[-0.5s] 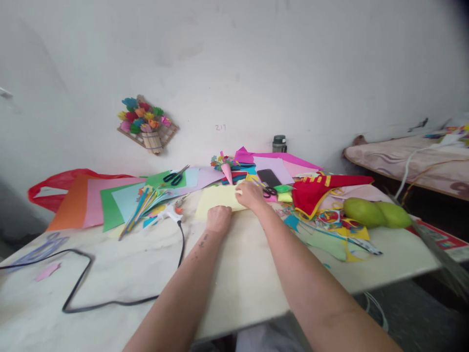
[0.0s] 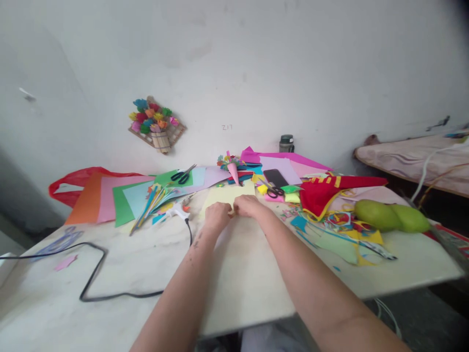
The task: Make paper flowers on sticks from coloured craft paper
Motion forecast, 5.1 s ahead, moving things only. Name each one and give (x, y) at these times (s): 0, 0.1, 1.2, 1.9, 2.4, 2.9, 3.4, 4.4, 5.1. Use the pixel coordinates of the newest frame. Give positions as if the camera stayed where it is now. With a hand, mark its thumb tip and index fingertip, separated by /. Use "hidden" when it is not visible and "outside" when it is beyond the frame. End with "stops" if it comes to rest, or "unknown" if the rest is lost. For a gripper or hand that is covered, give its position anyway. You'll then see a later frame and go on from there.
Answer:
pale yellow paper sheet: (228, 198) (227, 198) (228, 207) (229, 207) (229, 207) (229, 207) (228, 202) stops
white hot glue gun: (179, 210) (179, 210) (179, 210) (179, 210) (179, 210) (179, 210) (179, 210) (158, 196) (129, 233)
left hand: (230, 215)/(230, 212) (227, 217)/(229, 211) (219, 205)/(217, 201) (220, 203)/(217, 199) (220, 202)/(219, 198) (216, 198)/(215, 200) (214, 198)/(214, 210) (172, 209)/(175, 204) (124, 251)/(135, 246)
right hand: (239, 212)/(235, 213) (240, 212)/(235, 213) (225, 204)/(222, 204) (226, 202)/(227, 205) (233, 194)/(233, 197) (227, 215)/(228, 216) (235, 222)/(230, 222) stops

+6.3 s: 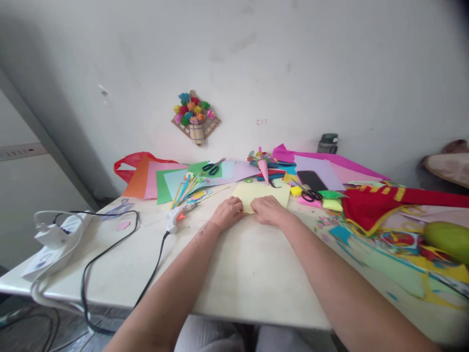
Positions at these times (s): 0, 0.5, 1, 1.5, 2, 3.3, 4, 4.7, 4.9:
pale yellow paper sheet: (258, 195) (247, 195) (246, 197) (245, 195) (244, 194) (245, 193) (245, 194) (243, 197) (243, 198)
left hand: (247, 214)/(244, 213) (239, 209)/(239, 213) (235, 215)/(237, 217) (234, 214)/(236, 216) (243, 217)/(241, 215) (243, 212)/(241, 212) (247, 203)/(245, 195) (229, 214)/(228, 209) (228, 218)/(228, 213)
right hand: (259, 211)/(254, 211) (256, 209)/(252, 207) (253, 215)/(251, 215) (251, 215)/(248, 210) (253, 211)/(249, 214) (254, 213)/(257, 212) (254, 213)/(255, 196) stops

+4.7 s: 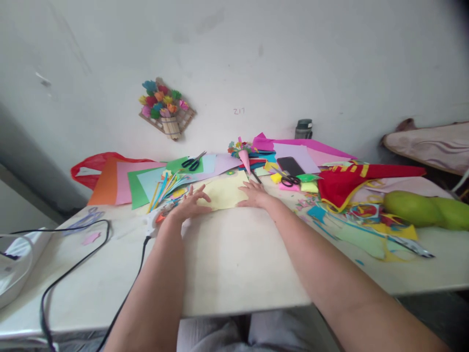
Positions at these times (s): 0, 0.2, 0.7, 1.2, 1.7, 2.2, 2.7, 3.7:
left hand: (211, 210)/(210, 204) (211, 214)/(210, 208) (212, 210)/(210, 211) (212, 207)/(205, 193) (209, 205)/(201, 194) (206, 202)/(197, 198) (207, 196)/(202, 195) (205, 187)/(203, 185)

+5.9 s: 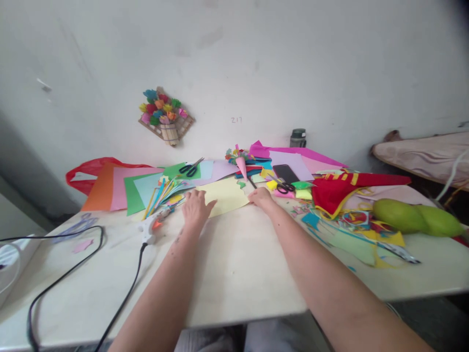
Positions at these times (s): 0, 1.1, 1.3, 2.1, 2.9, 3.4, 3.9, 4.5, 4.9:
left hand: (215, 201)/(208, 197) (228, 208)/(226, 210) (228, 208)/(225, 210) (227, 208)/(223, 209) (230, 206)/(227, 195) (229, 206)/(227, 195) (228, 208)/(238, 203) (226, 208)/(237, 203) (234, 209)/(238, 205)
right hand: (250, 199)/(249, 198) (237, 205)/(237, 205) (236, 206)/(237, 206) (233, 206)/(239, 207) (238, 205)/(244, 201) (246, 202)/(251, 195) (252, 191)/(253, 194) (252, 203)/(251, 202) (249, 204)/(248, 205)

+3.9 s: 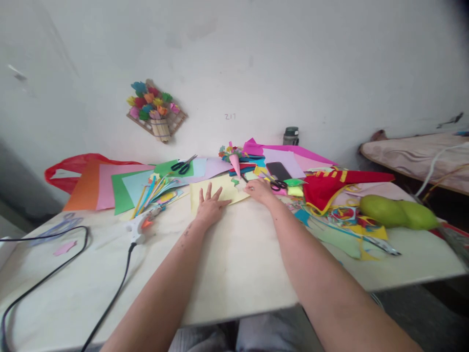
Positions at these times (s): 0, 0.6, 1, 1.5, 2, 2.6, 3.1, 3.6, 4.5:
left hand: (221, 206)/(231, 201) (219, 207)/(230, 201) (227, 207)/(231, 203) (228, 206)/(228, 206) (229, 206)/(227, 208) (228, 205)/(226, 208) (228, 205)/(225, 209) (231, 205)/(225, 209) (232, 206)/(220, 191)
right hand: (245, 189)/(246, 192) (245, 200)/(244, 200) (242, 201)/(241, 203) (241, 203)/(239, 203) (236, 205)/(238, 204) (234, 206)/(236, 205) (242, 205)/(246, 205) (243, 205)/(248, 204) (234, 197)/(232, 186)

